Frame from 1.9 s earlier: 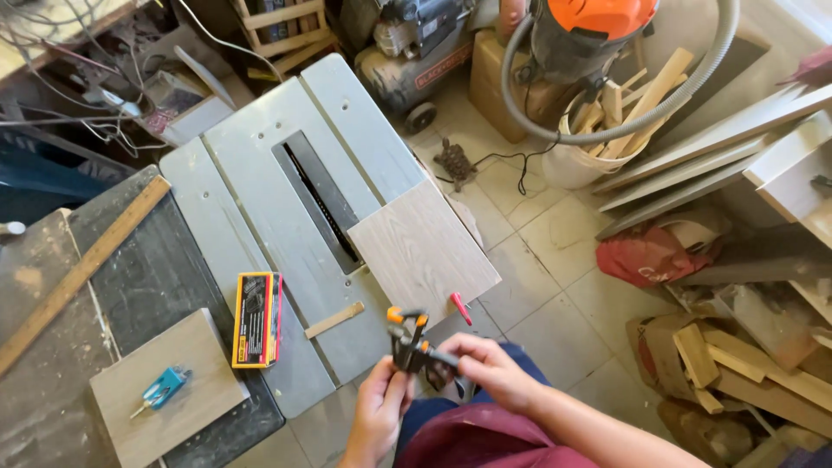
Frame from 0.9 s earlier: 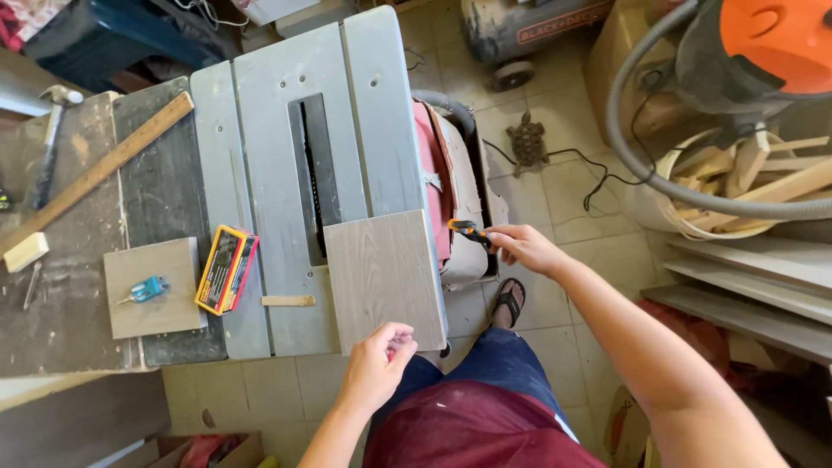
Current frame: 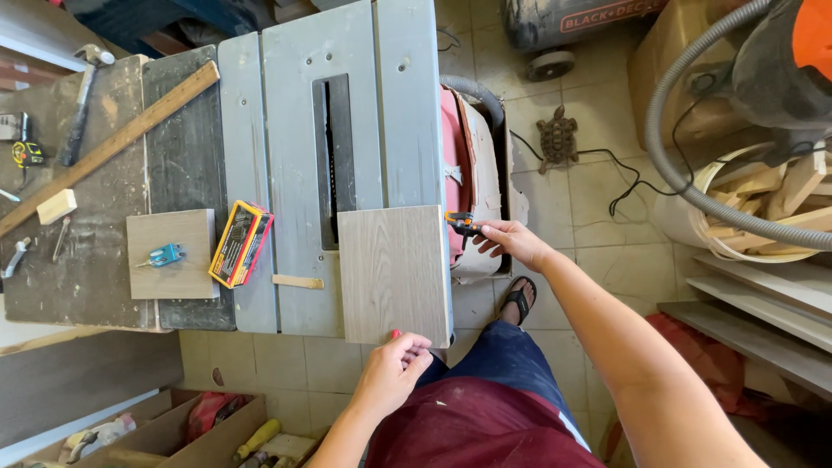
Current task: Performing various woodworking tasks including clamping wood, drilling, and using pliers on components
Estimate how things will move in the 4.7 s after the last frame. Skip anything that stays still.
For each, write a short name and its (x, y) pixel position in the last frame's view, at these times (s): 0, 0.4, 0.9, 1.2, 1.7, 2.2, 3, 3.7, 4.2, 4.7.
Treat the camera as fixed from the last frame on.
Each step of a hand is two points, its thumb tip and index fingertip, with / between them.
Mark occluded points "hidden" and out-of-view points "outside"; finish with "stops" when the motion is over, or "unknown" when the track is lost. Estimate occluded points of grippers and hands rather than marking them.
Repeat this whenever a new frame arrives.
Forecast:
black and orange bar clamp: (464, 225) (480, 223) (484, 234) (495, 294) (482, 358) (447, 350) (468, 221) (484, 211) (400, 353) (364, 403)
left hand: (430, 356)/(431, 348) (416, 306)/(395, 283) (469, 242)/(473, 236) (479, 300)/(487, 306) (465, 365)/(466, 370) (421, 359)/(422, 366) (402, 315)/(399, 306) (407, 352)/(404, 346) (407, 385)/(393, 358) (371, 408)/(363, 377)
right hand: (483, 228)/(470, 228) (498, 223)/(488, 217) (500, 235)/(494, 225) (501, 303)/(493, 284) (496, 364)/(476, 345) (468, 356)/(461, 329) (480, 221)/(464, 213) (497, 215)/(484, 213) (408, 380)/(390, 360) (357, 439)/(367, 421)

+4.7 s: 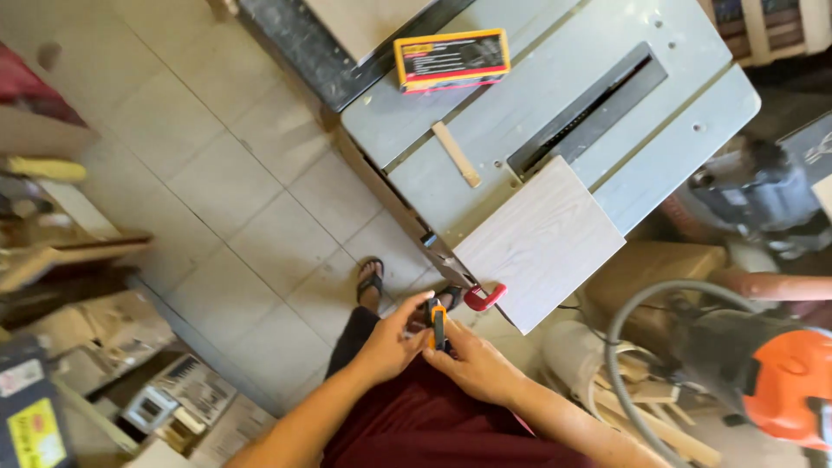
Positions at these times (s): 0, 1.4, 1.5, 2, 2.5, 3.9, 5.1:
black and orange bar clamp: (437, 322) (440, 296) (442, 296) (463, 275) (464, 270) stops
left hand: (437, 332)/(435, 295) (425, 301)/(433, 282) (433, 299)/(438, 274) (453, 280)/(448, 268) (455, 272)/(452, 252) (463, 271)/(460, 249) (455, 278)/(448, 268)
right hand: (426, 352)/(428, 340) (455, 315)/(457, 318) (458, 315)/(458, 320) (477, 283)/(480, 291) (472, 281)/(477, 293) (475, 270)/(478, 288) (465, 277)/(486, 253)

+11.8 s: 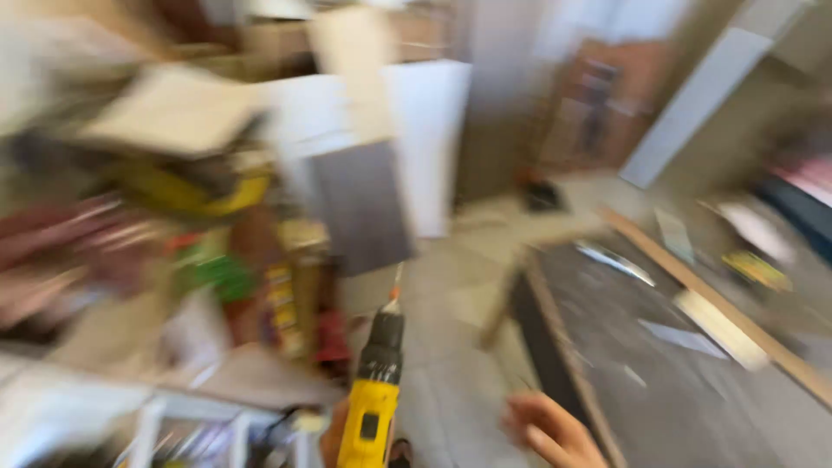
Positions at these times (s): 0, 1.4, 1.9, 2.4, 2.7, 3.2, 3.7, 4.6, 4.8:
yellow cordless drill: (372, 406) hidden outside (706, 396) (704, 385) (703, 383) (722, 388) stops
small drill bit with copper collar: (395, 289) outside outside outside outside outside outside stops
right hand: (528, 432)/(510, 404) outside outside outside outside outside outside outside outside

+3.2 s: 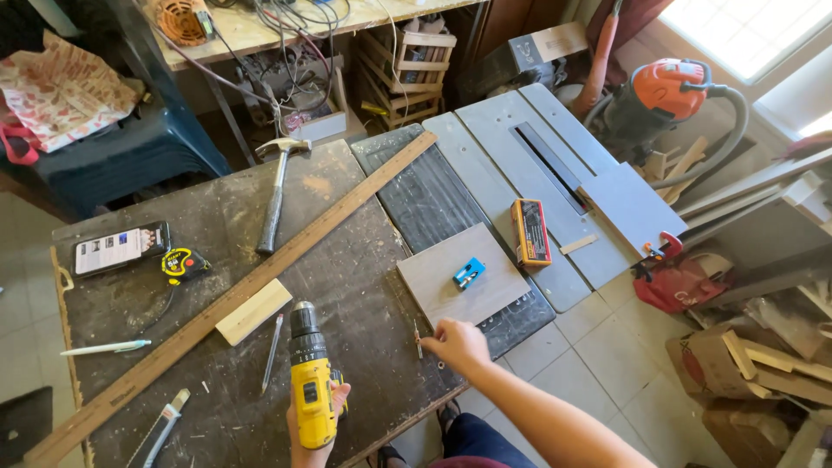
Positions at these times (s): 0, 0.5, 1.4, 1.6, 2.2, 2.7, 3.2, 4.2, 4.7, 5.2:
blue pocket-hole jig with step bit: (468, 273) (471, 270) (543, 302) (544, 330) (571, 359) (576, 375) (564, 370) (558, 344) (560, 356) (551, 364)
left hand: (344, 386)/(324, 380) (386, 436)/(374, 430) (509, 333)/(504, 327) (514, 353)/(511, 348) (528, 376)/(534, 376) (527, 389)/(533, 391) (515, 395)/(519, 394) (526, 374)/(514, 363) (502, 373)/(501, 394) (497, 386)/(496, 404)
right hand: (424, 339)/(439, 341) (475, 288)/(461, 256) (524, 339)/(525, 313) (528, 370)/(532, 343) (556, 400)/(559, 368) (553, 417)/(562, 383) (558, 410)/(544, 375) (557, 370)/(537, 340) (555, 386)/(539, 345) (550, 385)/(533, 353)

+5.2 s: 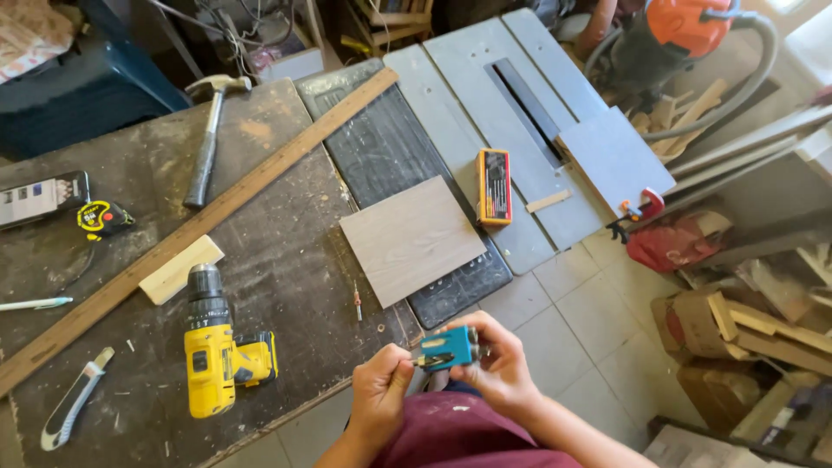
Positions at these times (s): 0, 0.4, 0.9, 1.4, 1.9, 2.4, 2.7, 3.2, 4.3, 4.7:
blue pocket-hole jig with step bit: (446, 348) (437, 348) (439, 322) (451, 228) (381, 295) (354, 285) (373, 285) (376, 287) (382, 292) (379, 303)
left hand: (410, 361)/(413, 377) (405, 362)/(405, 360) (420, 336)/(417, 351) (280, 377)/(261, 393) (366, 305)/(387, 287) (362, 289)/(354, 272) (381, 289)/(374, 261) (393, 294)/(375, 271) (407, 298)/(381, 275) (402, 307)/(376, 286)
right hand: (454, 367)/(449, 328) (443, 366)/(440, 327) (447, 334)/(438, 302) (464, 217)/(442, 215) (382, 286)/(358, 285) (378, 297)/(395, 316) (399, 289)/(397, 311) (404, 295)/(420, 303) (406, 284)/(408, 299) (406, 300)/(407, 308)

